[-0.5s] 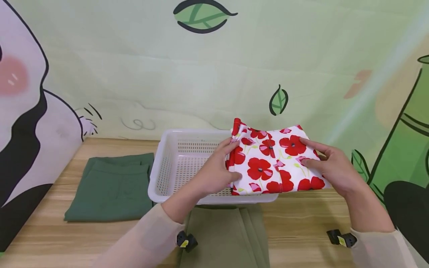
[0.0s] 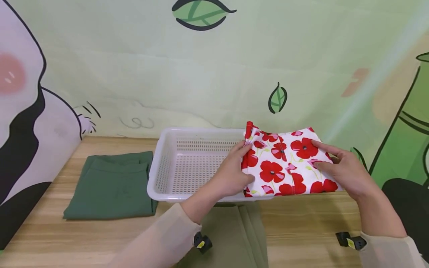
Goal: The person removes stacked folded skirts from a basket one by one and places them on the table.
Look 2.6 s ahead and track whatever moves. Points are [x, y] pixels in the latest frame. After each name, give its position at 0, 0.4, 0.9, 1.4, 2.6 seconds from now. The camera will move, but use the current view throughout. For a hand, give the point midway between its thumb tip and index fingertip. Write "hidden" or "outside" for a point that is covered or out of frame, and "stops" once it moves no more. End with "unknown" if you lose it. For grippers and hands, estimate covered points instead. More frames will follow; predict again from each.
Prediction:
folded white skirt with red flowers: [288, 164] [301, 165] [314, 170] [322, 175] [311, 189]
left hand: [250, 158] [262, 160] [276, 167] [291, 176] [276, 188]
right hand: [302, 149] [313, 151] [322, 157] [322, 162] [316, 179]

